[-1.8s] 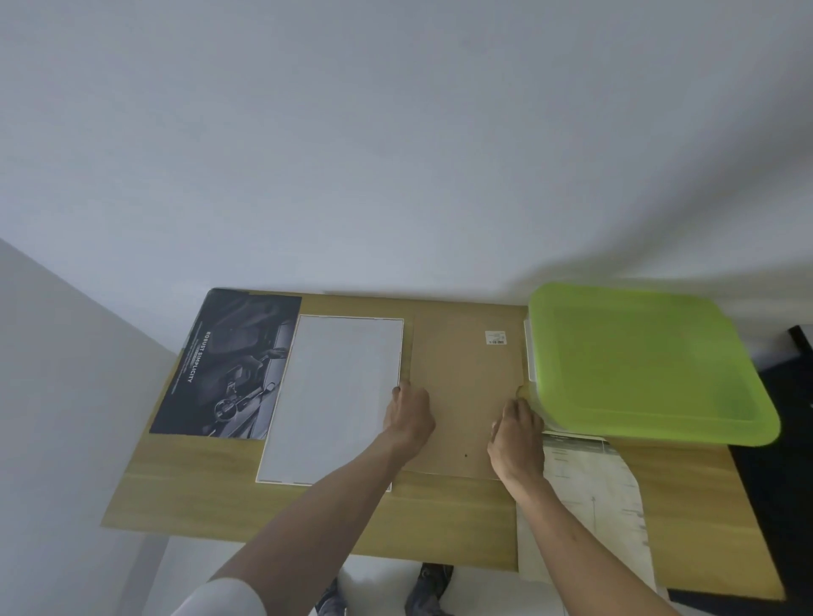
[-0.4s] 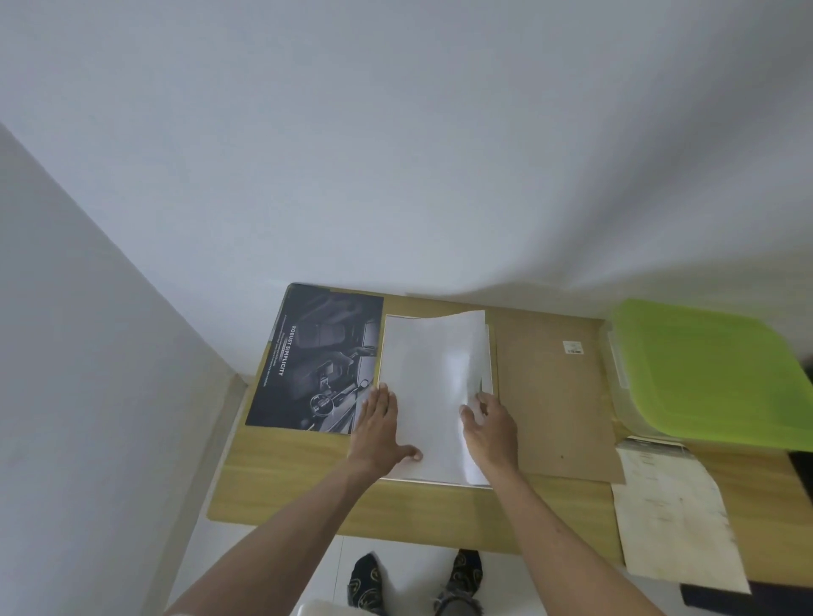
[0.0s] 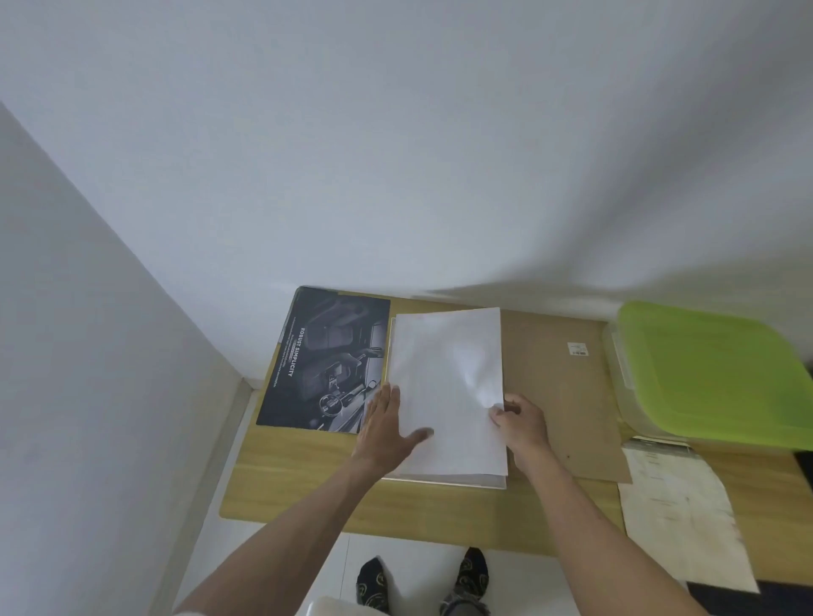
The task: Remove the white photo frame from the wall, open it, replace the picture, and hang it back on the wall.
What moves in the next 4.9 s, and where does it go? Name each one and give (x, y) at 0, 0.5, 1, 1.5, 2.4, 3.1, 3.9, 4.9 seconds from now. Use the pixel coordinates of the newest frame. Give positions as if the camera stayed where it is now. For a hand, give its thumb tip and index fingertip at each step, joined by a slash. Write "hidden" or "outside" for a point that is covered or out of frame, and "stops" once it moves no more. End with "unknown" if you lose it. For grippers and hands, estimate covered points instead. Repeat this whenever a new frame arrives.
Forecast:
white-backed picture sheet: (446, 394) (471, 394) (508, 457) (649, 510) (721, 512) (702, 493) stops
left hand: (431, 427)/(392, 382) (415, 401)/(414, 384) (442, 425)/(450, 407) (577, 485)/(564, 463) (698, 517)/(675, 466) (698, 522)/(674, 478) (468, 408)/(445, 382) (280, 391)/(261, 377)
right hand: (495, 415)/(491, 405) (526, 425)/(534, 403) (585, 426)/(583, 394) (731, 520)/(724, 489) (805, 528)/outside (775, 523)/(777, 492) (513, 420)/(512, 393) (351, 422)/(348, 396)

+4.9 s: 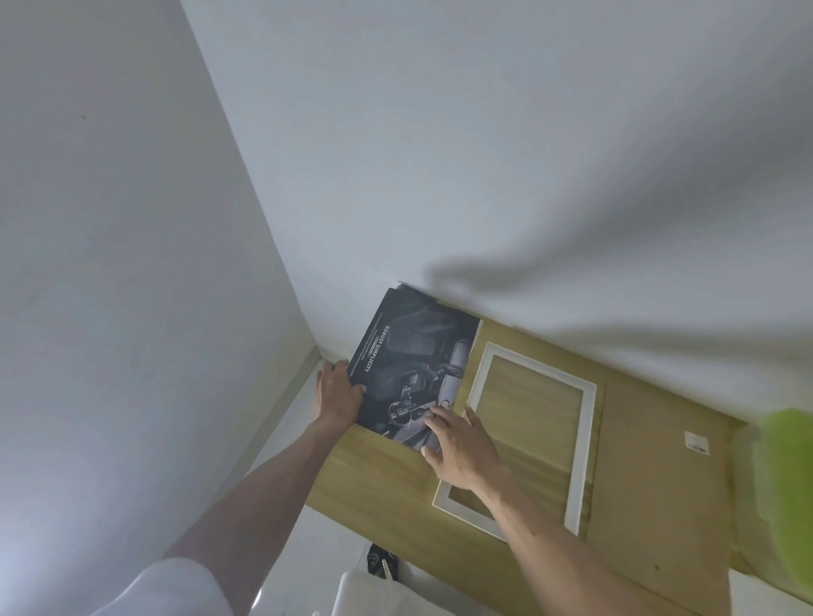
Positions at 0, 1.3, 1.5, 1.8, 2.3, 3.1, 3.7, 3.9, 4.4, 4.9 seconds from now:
large car picture: (413, 368) (515, 437) (520, 452) (519, 451) (522, 451) (520, 445) stops
left hand: (361, 387)/(347, 366) (458, 444)/(462, 419) (467, 461)/(467, 441) (466, 462)/(456, 456) (469, 463)/(462, 443) (456, 493)/(463, 431) (587, 462)/(576, 444) (637, 490)/(607, 453) (628, 487)/(616, 465) (642, 489)/(615, 467)
right hand: (424, 443)/(426, 413) (577, 474)/(582, 452) (580, 495)/(583, 476) (577, 488)/(587, 458) (582, 486)/(587, 456) (562, 479)/(584, 452) (660, 506)/(680, 490) (703, 547)/(721, 543) (700, 549)/(721, 550) (711, 562)/(732, 561)

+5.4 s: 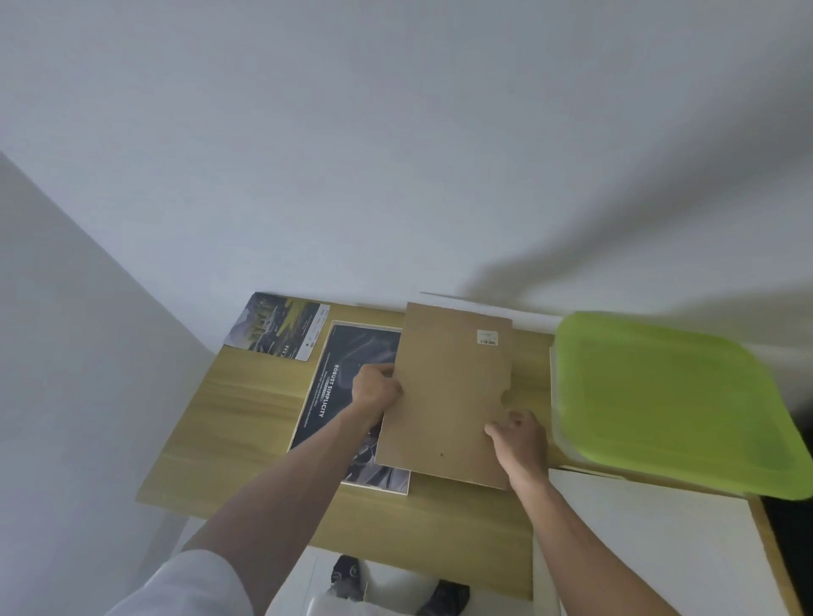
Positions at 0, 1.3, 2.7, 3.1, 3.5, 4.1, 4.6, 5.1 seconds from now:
large white photo frame: (358, 404) (358, 404) (358, 404) (360, 406) (359, 418) (378, 382) (452, 374) (493, 273)
large car picture: (346, 396) hidden hidden hidden hidden hidden hidden (493, 277)
large brown backing board: (448, 392) (366, 403) (370, 404) (364, 407) (364, 418) (384, 379) hidden hidden
left hand: (393, 391)/(399, 371) (303, 425)/(313, 394) (330, 376)/(344, 340) (321, 409)/(322, 363) (315, 399)/(316, 379) (327, 367)/(326, 345) (453, 407)/(452, 377) (373, 205)/(319, 130)
right hand: (490, 427)/(506, 414) (391, 448)/(408, 433) (395, 440)/(405, 356) (394, 417)/(406, 398) (402, 427)/(409, 411) (429, 373)/(453, 350) (467, 309)/(505, 256) (679, 160)/(708, 77)

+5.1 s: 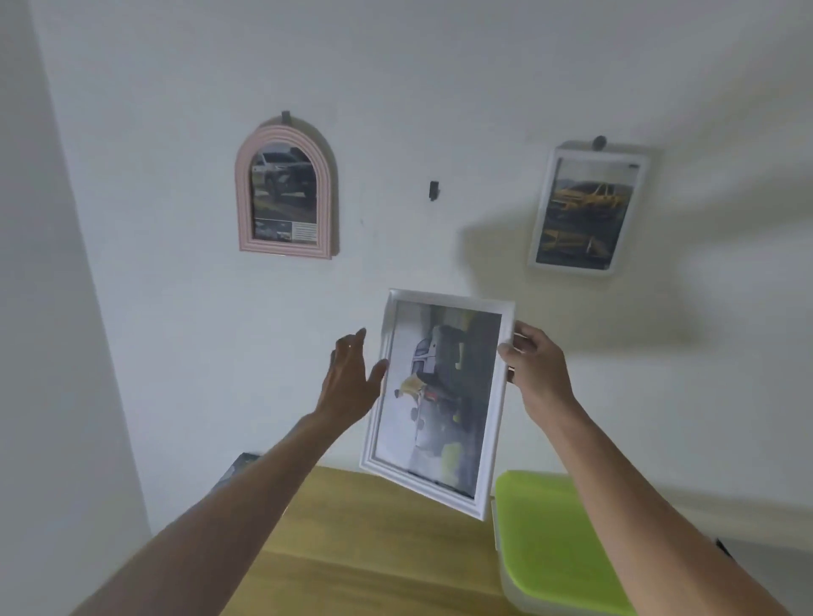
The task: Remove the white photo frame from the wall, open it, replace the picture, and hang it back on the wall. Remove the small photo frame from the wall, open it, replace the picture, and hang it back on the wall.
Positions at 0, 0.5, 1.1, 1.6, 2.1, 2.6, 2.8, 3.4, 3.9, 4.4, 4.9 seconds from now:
large white photo frame: (438, 399) (426, 305) (424, 276) stops
large car picture: (438, 399) (427, 306) (425, 276) stops
small white photo frame: (586, 212) (586, 212) (586, 212) (586, 212) (586, 212) (586, 212) (586, 212) (586, 212) (584, 215) (544, 266) (436, 358)
small yellow truck brochure picture: (586, 213) (586, 213) (586, 213) (586, 213) (586, 213) (586, 213) (586, 213) (586, 213) (583, 215) (543, 266) (435, 358)
left hand: (384, 362)/(362, 331) (370, 262)/(372, 252) (373, 239)/(373, 228) (371, 242)/(373, 233) (374, 238)/(366, 224) (406, 223)/(388, 195) (457, 218)/(448, 185) (552, 217)/(533, 196) (542, 217)/(538, 203) (510, 261)/(499, 251) (402, 353)/(398, 347)
right hand: (500, 350)/(504, 325) (489, 254)/(488, 237) (479, 230)/(486, 207) (473, 228)/(482, 208) (470, 240)/(484, 222) (486, 241)/(504, 217) (531, 226)/(552, 203) (620, 218)/(655, 189) (626, 222)/(637, 196) (585, 276)/(595, 251) (473, 360)/(479, 335)

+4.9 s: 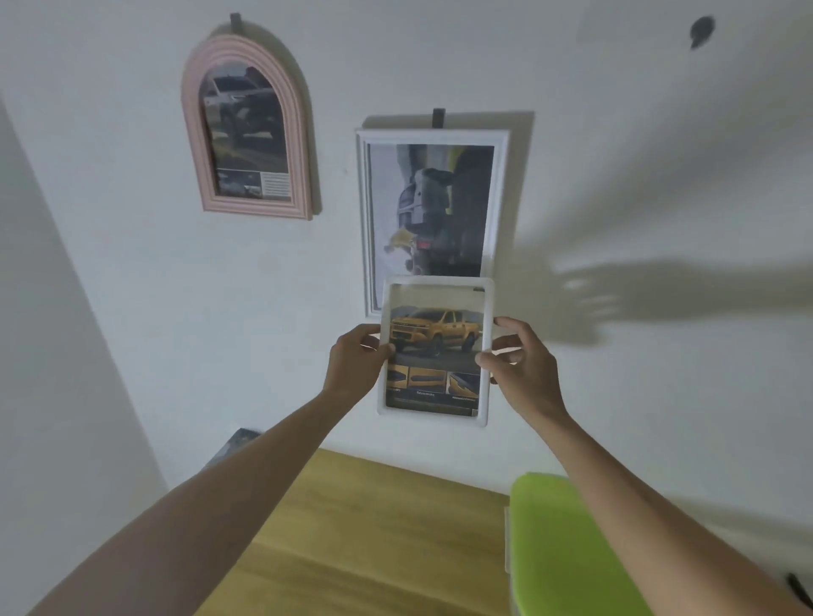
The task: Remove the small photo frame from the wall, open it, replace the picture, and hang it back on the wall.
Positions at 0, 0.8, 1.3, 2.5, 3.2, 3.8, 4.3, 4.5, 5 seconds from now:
small white photo frame: (436, 349) (317, 512) (316, 506) (313, 547) (299, 576) (316, 581) (313, 580) (309, 578) (308, 575)
small yellow truck brochure picture: (436, 349) (315, 511) hidden hidden hidden hidden hidden hidden (307, 574)
small brown backing board with stand: hidden hidden hidden (297, 542) (281, 566) (308, 572) (305, 565) (302, 554) (375, 549)
left hand: (391, 342)/(388, 333) (271, 509)/(274, 498) (309, 507)/(307, 495) (277, 514)/(290, 458) (259, 538)/(279, 491) outside/(273, 542) outside/(262, 537) (271, 586)/(270, 541) (335, 563)/(347, 555)
right hand: (483, 356)/(493, 323) (350, 516)/(366, 493) (315, 439)/(334, 437) (358, 506)/(365, 487) (334, 540)/(336, 539) (345, 572)/(353, 558) (344, 574)/(350, 551) (347, 564)/(354, 546) (395, 572)/(402, 542)

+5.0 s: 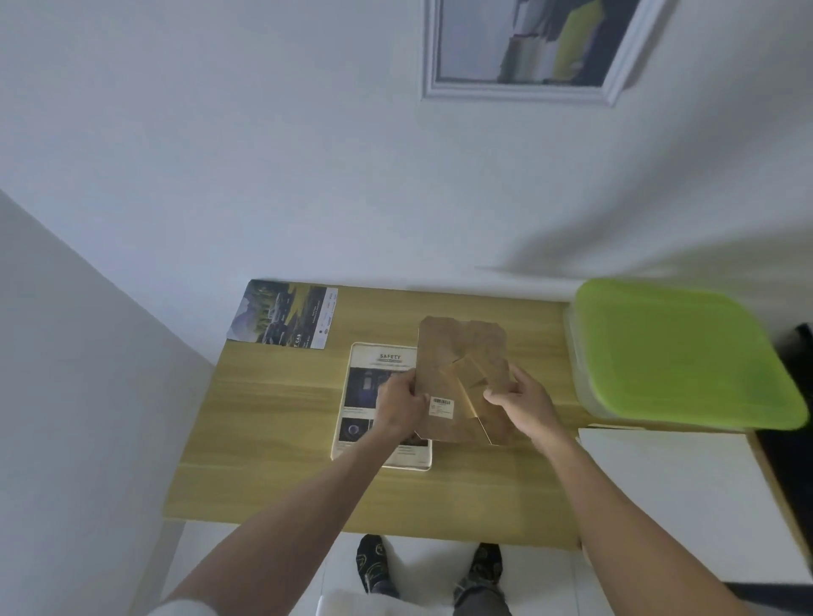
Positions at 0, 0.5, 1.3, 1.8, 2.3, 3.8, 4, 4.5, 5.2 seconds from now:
small yellow truck brochure picture: (379, 404) (379, 404) (379, 404) (379, 404) (389, 405) (488, 433) (543, 461) (632, 494) (631, 494)
small brown backing board with stand: (464, 381) (521, 376) stops
left hand: (421, 397)/(429, 388) (493, 413)/(487, 403) (430, 409)/(417, 375) (376, 451)/(352, 374) (373, 449)/(349, 375) (454, 444)/(449, 419) (511, 472)/(505, 442) (598, 503)/(594, 463) (616, 509)/(596, 472)
right hand: (486, 395)/(487, 369) (555, 397)/(550, 403) (478, 399)/(479, 379) (414, 381)/(430, 363) (406, 374)/(423, 372) (520, 455)/(529, 404) (579, 481)/(587, 433) (666, 512)/(671, 471) (656, 512)/(669, 482)

